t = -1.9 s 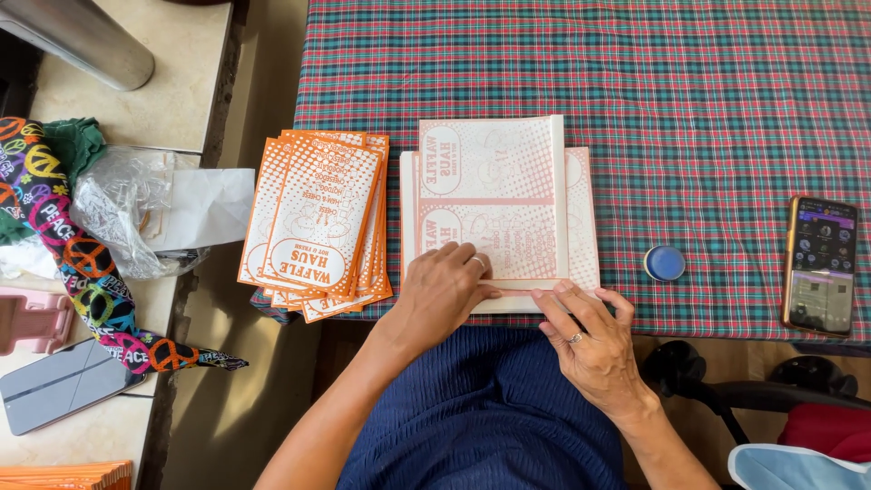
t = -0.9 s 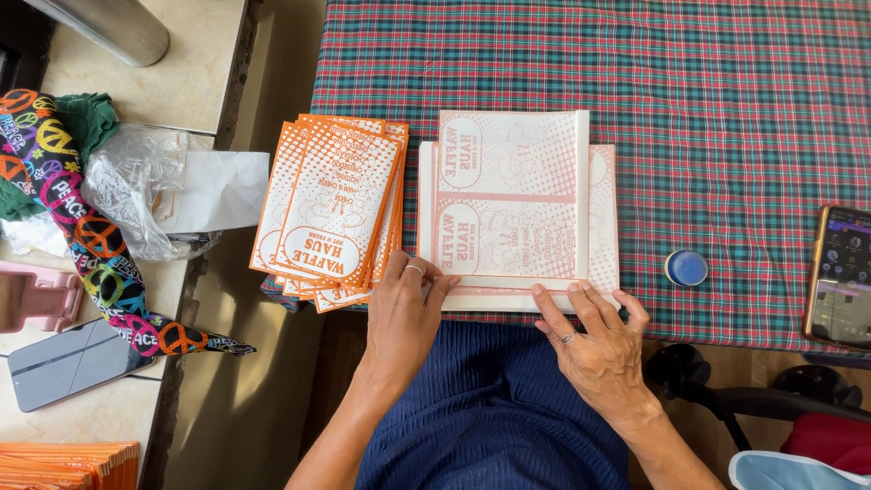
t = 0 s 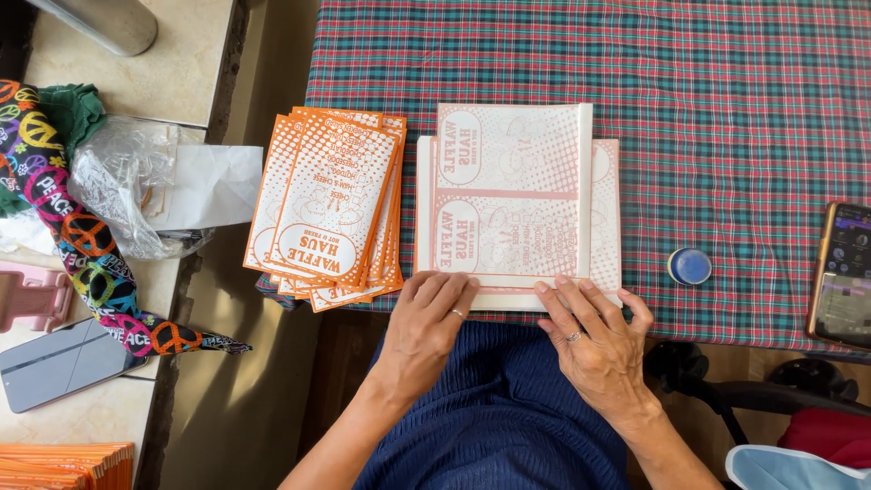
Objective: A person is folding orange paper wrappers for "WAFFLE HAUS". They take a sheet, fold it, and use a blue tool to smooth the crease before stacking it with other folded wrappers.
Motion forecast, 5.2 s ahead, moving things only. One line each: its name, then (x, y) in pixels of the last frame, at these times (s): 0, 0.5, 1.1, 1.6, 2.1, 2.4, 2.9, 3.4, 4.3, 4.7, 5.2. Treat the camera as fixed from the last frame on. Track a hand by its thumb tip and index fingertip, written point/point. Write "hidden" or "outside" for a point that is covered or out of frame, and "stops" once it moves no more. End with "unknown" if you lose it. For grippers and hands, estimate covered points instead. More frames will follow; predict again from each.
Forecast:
orange and white Waffle Haus paper wrapper: (513, 195) (511, 195) (514, 194) (511, 199) (510, 201) (506, 200) (510, 200) (510, 200) (504, 230) (506, 275) (519, 330)
small round blue tool: (689, 267) (689, 267) (571, 278) (464, 287) (479, 288) (502, 296) (418, 290) (535, 293) (711, 282) (725, 285) (725, 285)
left hand: (461, 303)/(473, 281) (543, 269)/(506, 273) (650, 287)/(662, 276) (476, 302)/(468, 283) (491, 304)/(486, 286) (524, 317)/(509, 293) (435, 302)/(423, 284) (524, 315)/(508, 284) (550, 337)/(547, 320) (585, 372)/(579, 367) (574, 364)/(585, 336)
right hand: (542, 312)/(541, 287) (535, 316)/(538, 291) (546, 327)/(543, 312) (544, 317)/(541, 293) (546, 320)/(539, 298) (556, 348)/(583, 288) (564, 345)/(572, 287) (515, 305)/(528, 291) (694, 280)/(701, 274) (654, 327)/(636, 328) (596, 359)/(590, 331)

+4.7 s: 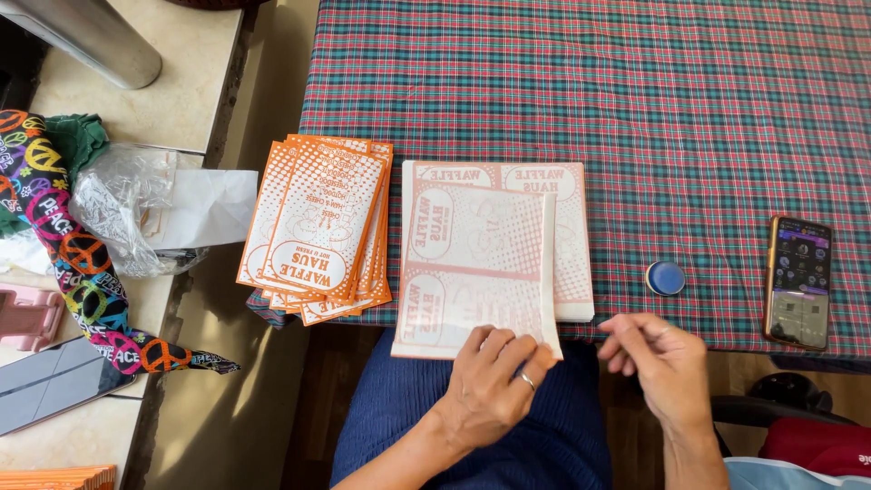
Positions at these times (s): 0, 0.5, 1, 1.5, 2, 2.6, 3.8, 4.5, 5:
orange and white Waffle Haus paper wrapper: (479, 272) (494, 325) (512, 359) (499, 362) (498, 366) (500, 361) (504, 356) (513, 210) (506, 225)
left hand: (552, 357)/(547, 353) (542, 350)/(549, 322) (526, 324)/(530, 308) (506, 328)/(508, 321) (505, 329)/(504, 322) (501, 325)/(501, 323) (496, 321)/(500, 321) (470, 282)/(484, 283) (469, 295)/(477, 293)
right hand: (617, 323)/(602, 326) (566, 351)/(559, 327) (559, 361)/(550, 325) (563, 392)/(565, 389) (565, 395)/(566, 390) (567, 388)/(564, 386) (571, 366)/(587, 337) (559, 304)/(543, 296) (539, 295)/(530, 295)

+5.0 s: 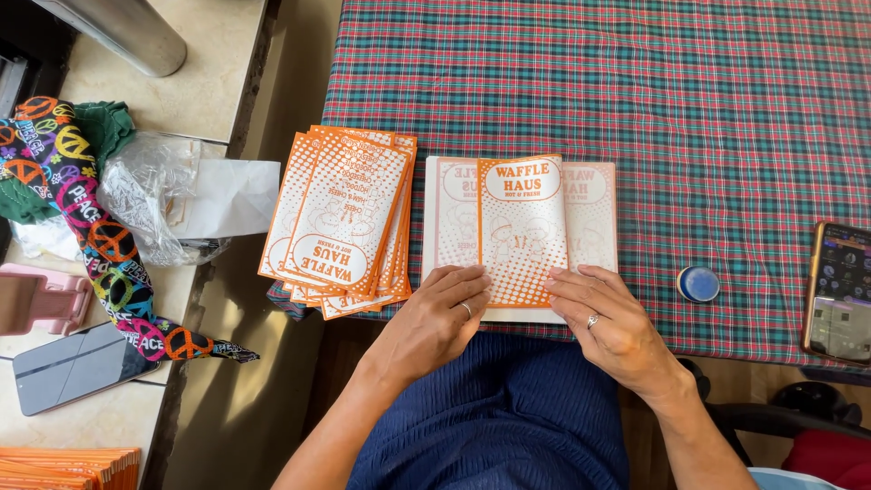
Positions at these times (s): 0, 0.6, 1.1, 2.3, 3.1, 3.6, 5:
orange and white Waffle Haus paper wrapper: (523, 231) (523, 231) (522, 231) (521, 231) (521, 236) (520, 244) (485, 291)
small round blue tool: (698, 283) (698, 283) (698, 283) (695, 286) (577, 304) (568, 187) (695, 278)
left hand: (481, 303)/(490, 301) (474, 301)/(492, 295) (476, 305)/(488, 294) (478, 299)/(518, 280) (491, 305)/(525, 293) (491, 312)/(533, 304) (501, 352)/(501, 345)
right hand: (555, 306)/(545, 306) (555, 304)/(540, 301) (555, 303)/(539, 304) (685, 301)/(712, 286) (566, 313)/(572, 288) (550, 200)/(563, 175) (684, 283)/(699, 265)

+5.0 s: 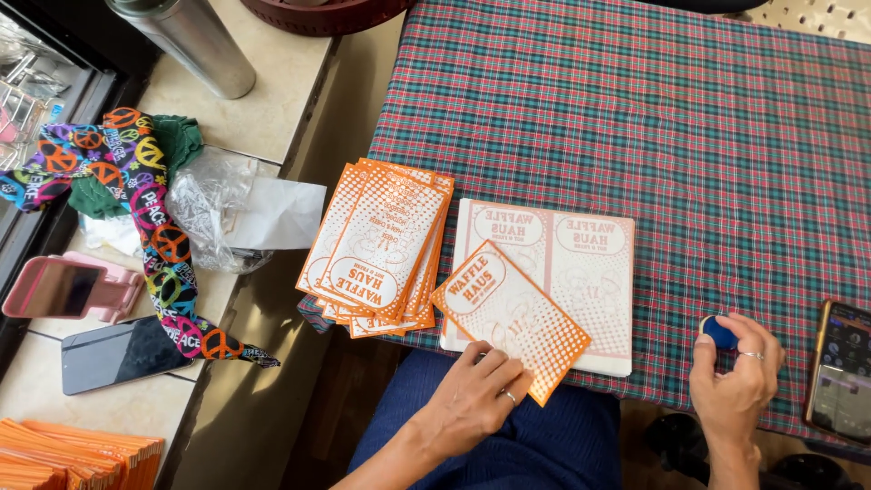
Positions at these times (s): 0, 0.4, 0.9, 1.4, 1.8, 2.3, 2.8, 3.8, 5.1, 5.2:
orange and white Waffle Haus paper wrapper: (512, 321) (392, 246) (380, 217) stops
small round blue tool: (719, 332) (727, 324) (738, 320) stops
orange and white Waffle Haus paper wrapper: (548, 279) (548, 279) (548, 279) (544, 280) (545, 278) (546, 279) (548, 277) (592, 262) (573, 247) (574, 252)
left hand: (527, 384)/(527, 377) (345, 196)/(310, 162) (504, 303)/(509, 286) (552, 360)/(545, 336) (549, 348)/(540, 342) (553, 349)/(540, 340) (551, 345)/(544, 337) (523, 270)/(504, 248) (521, 253)/(507, 272) (524, 258)/(508, 275)
right hand: (707, 336)/(723, 320) (715, 336)/(741, 317) (601, 345)/(596, 313) (595, 341)/(598, 314) (600, 353)/(603, 320) (595, 361)/(599, 320) (600, 329)/(602, 315) (649, 317)/(674, 290) (550, 337)/(555, 331) (550, 330)/(548, 330)

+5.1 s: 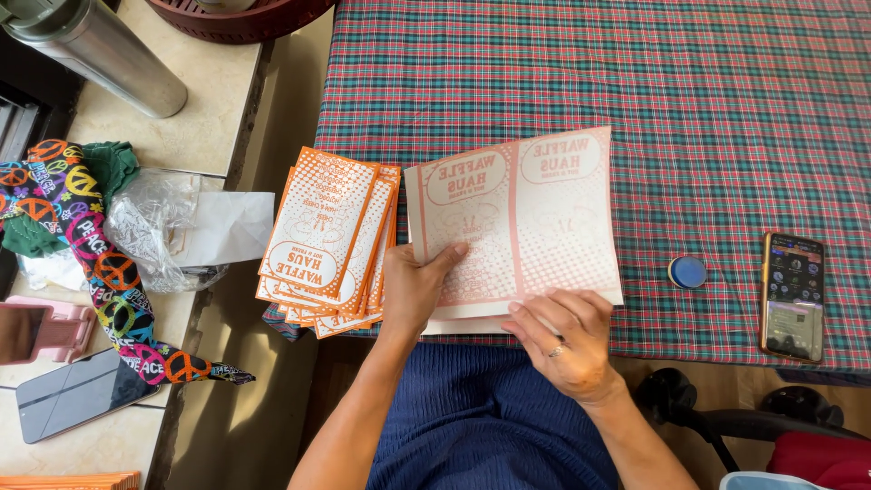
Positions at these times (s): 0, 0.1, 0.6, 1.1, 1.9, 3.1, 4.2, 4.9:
orange and white Waffle Haus paper wrapper: (514, 225) (517, 229) (500, 244) stops
left hand: (471, 238)/(461, 259) (476, 243)/(464, 262) (470, 325)/(460, 304) (438, 312)/(436, 317) (434, 303)/(425, 311) (432, 302)/(423, 310) (449, 343)/(461, 307) (459, 338)/(500, 310)
right hand: (509, 315)/(510, 309) (508, 309)/(505, 308) (506, 304)/(503, 308) (502, 312)/(501, 313) (501, 305)/(505, 307) (502, 307)/(503, 307) (501, 308)/(513, 305) (527, 308)/(531, 305)

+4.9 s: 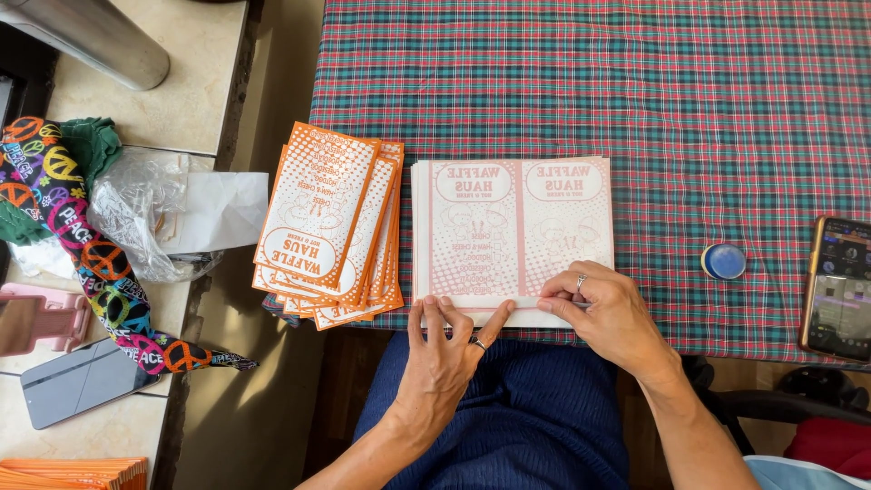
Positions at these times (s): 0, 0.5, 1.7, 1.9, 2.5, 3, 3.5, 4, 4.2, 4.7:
small round blue tool: (723, 261) (723, 261) (723, 261) (723, 261) (611, 303) (602, 306) (655, 301) (530, 312) (527, 312) (474, 305)
left hand: (466, 332)/(511, 305) (470, 328)/(522, 302) (465, 325)/(521, 301) (462, 325)/(520, 301) (473, 333)/(519, 303) (470, 329)/(517, 301) (467, 331)/(516, 303) (465, 343)/(489, 308) (462, 340)/(486, 307) (474, 337)/(481, 307)
right hand: (540, 302)/(544, 299) (537, 302)/(553, 300) (647, 289)/(649, 283) (673, 271)/(704, 261) (591, 314)/(604, 297) (582, 312)/(591, 301) (632, 300)/(651, 290) (509, 325)/(521, 294) (510, 328)/(518, 294) (479, 338)/(502, 281)

